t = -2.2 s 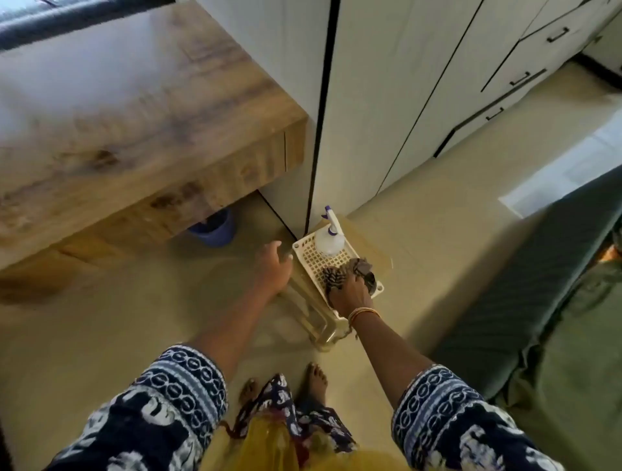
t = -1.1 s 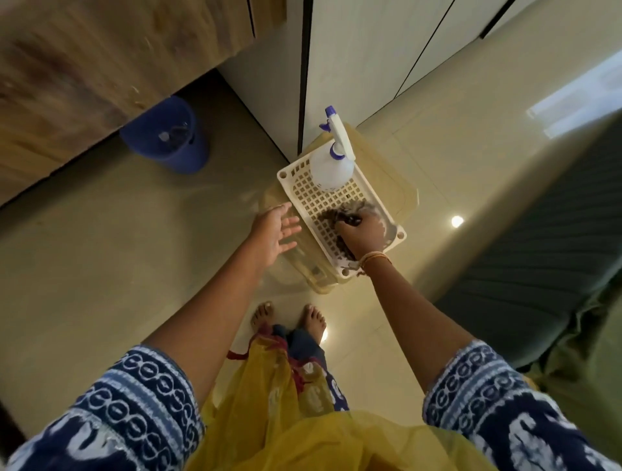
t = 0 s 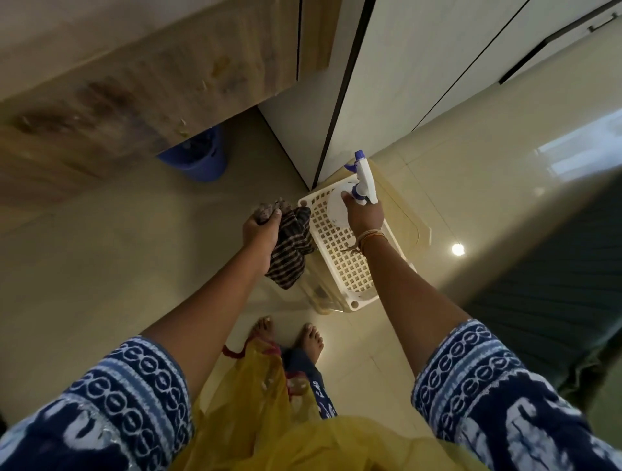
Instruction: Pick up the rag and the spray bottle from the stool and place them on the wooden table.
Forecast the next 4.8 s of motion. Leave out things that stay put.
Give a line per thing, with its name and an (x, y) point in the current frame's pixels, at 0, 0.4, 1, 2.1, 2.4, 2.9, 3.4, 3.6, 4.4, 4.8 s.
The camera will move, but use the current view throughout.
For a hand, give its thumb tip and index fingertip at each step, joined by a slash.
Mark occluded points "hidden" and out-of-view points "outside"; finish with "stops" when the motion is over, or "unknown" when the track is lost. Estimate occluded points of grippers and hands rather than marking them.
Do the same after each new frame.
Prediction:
dark checkered rag: (287, 244) (253, 247) outside hidden hidden outside outside hidden outside outside
white spray bottle with blue trigger: (352, 195) (326, 245) (65, 298) outside outside outside outside outside hidden hidden
left hand: (279, 209)/(272, 214) (241, 200)/(232, 207) outside unknown
right hand: (345, 193)/(358, 189) (317, 199)/(318, 209) outside unknown

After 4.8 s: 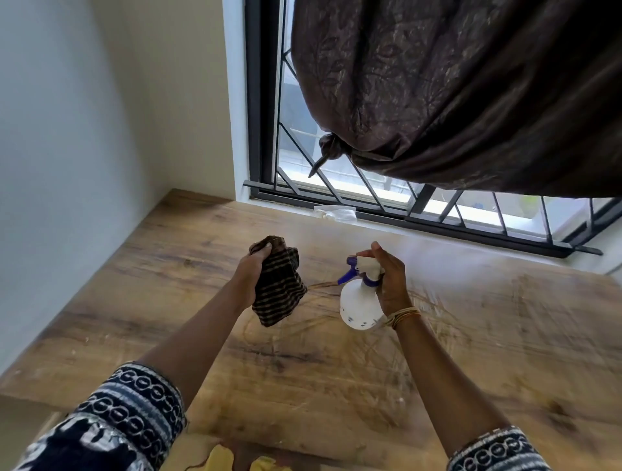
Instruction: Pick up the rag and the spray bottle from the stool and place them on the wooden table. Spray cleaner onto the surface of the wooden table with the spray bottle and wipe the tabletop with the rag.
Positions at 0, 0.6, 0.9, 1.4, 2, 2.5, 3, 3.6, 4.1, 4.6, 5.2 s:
dark checkered rag: (278, 282) (293, 304) (305, 330) (226, 338) (198, 242) (193, 263) (196, 215) (190, 205) (150, 256) (183, 206) (194, 209)
left hand: (272, 245)/(279, 259) (292, 267)/(292, 278) (312, 299)/(309, 304) (233, 296)/(229, 297) (145, 267)/(138, 252) (129, 281)/(118, 267) (125, 285)/(113, 266) stops
right hand: (371, 244)/(356, 257) (414, 271)/(399, 279) (348, 307)/(345, 315) (218, 326)/(222, 317) (189, 235)/(201, 234) (165, 276)/(163, 259) (172, 217)/(176, 204) (170, 210)/(172, 200) (142, 269)/(126, 256) (160, 210)/(172, 200) (168, 211)/(184, 199)

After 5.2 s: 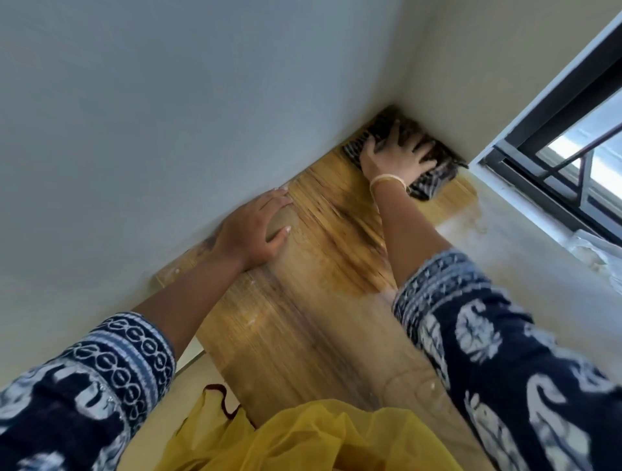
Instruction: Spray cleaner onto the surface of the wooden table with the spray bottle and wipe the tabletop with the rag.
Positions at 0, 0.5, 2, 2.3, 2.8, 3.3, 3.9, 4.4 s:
dark checkered rag: (403, 154) (441, 185) (458, 210) (455, 216) (458, 227) (252, 281) (276, 235) (311, 207)
left hand: (287, 229)/(289, 201) (287, 228)/(290, 200) (286, 228)/(290, 200) (286, 227)/(290, 200) (254, 264)/(253, 241) (181, 306)/(164, 282) (175, 290)/(178, 286) (164, 293)/(169, 293)
right hand: (372, 144)/(399, 131) (414, 179)/(433, 162) (422, 204)/(442, 182) (412, 201)/(437, 184) (422, 218)/(442, 198) (234, 318)/(225, 280) (233, 254)/(251, 221) (290, 218)/(289, 192)

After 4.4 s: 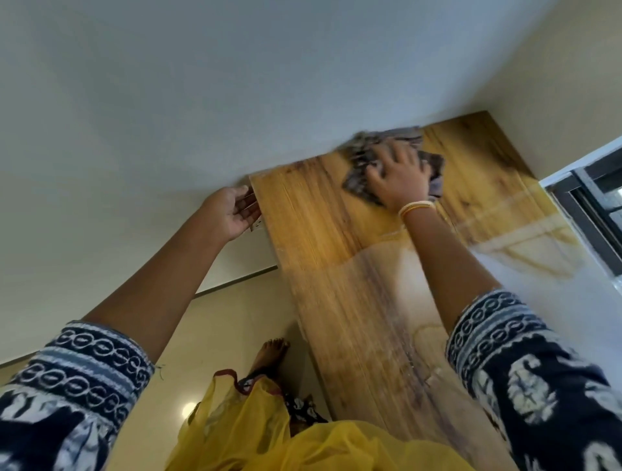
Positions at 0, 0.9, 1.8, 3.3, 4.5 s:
dark checkered rag: (393, 167) (314, 188) (486, 227) (539, 254) (499, 251)
left hand: (250, 192)/(255, 192) (242, 189)/(256, 191) (298, 233)/(298, 205) (411, 226)/(421, 201) (413, 223)/(421, 198)
right hand: (372, 169)/(376, 148) (307, 191)/(308, 169) (458, 217)/(476, 201) (521, 238)/(540, 228) (466, 238)/(493, 229)

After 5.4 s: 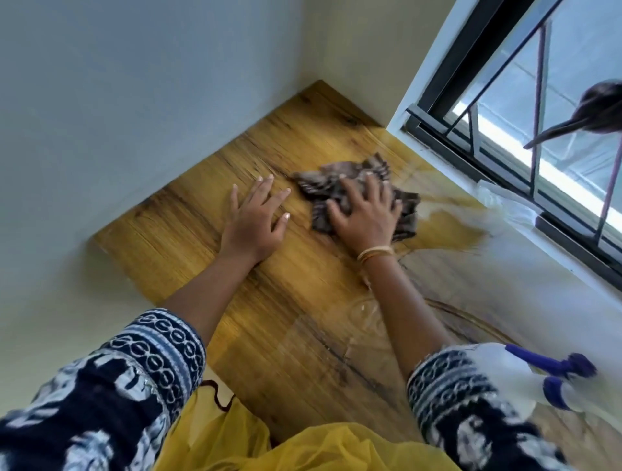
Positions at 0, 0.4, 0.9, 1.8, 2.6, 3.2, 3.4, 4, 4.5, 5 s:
dark checkered rag: (358, 198) (406, 180) (247, 214) (322, 133) (195, 203) (234, 300) (322, 210) (293, 272) (384, 239) (379, 265)
left hand: (284, 214)/(285, 188) (284, 214)/(283, 188) (189, 220)/(177, 195) (187, 218)/(180, 192) (127, 281)/(113, 252) (159, 283)/(160, 259) (166, 276)/(170, 250) (225, 253)/(235, 235) (257, 253)/(264, 228) (241, 284)/(254, 257)
right hand: (331, 203)/(346, 182) (375, 170)/(396, 159) (233, 230)/(226, 200) (298, 136)/(308, 119) (160, 224)/(171, 192) (223, 334)/(204, 299) (305, 227)/(310, 196) (270, 297)/(272, 259) (338, 245)/(353, 219) (351, 275)/(363, 243)

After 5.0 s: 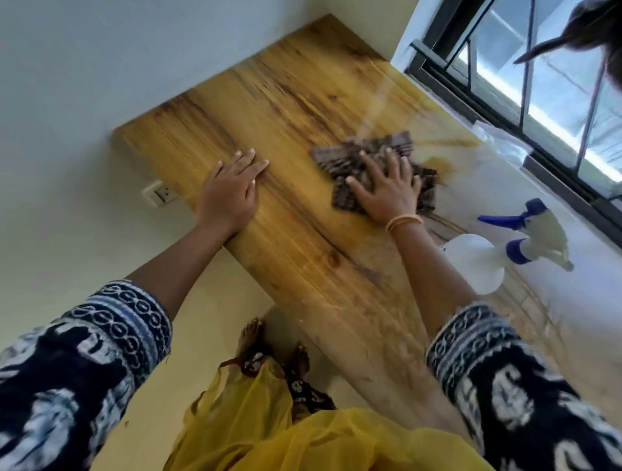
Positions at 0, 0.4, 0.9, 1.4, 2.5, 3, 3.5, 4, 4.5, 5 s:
dark checkered rag: (374, 175) (313, 236) (400, 180) (368, 165) (410, 159) (328, 262) (439, 313) (576, 338) outside outside
white spray bottle with blue trigger: (496, 256) (496, 256) (496, 256) (496, 256) (496, 256) (496, 256) (496, 256) (493, 259) (519, 335) (505, 321)
left hand: (250, 179)/(261, 159) (251, 179)/(262, 160) (249, 179)/(260, 160) (249, 177)/(261, 160) (249, 177)/(261, 159) (248, 186)/(259, 166) (366, 239)/(377, 220) (526, 258)/(495, 204) outside/(610, 308) (610, 325)/(597, 304)
right hand: (348, 180)/(361, 157) (286, 257)/(287, 224) (372, 173)/(393, 159) (339, 163)/(354, 144) (381, 150)/(400, 139) (312, 260)/(310, 258) (501, 316)/(450, 283) outside/(603, 311) outside outside

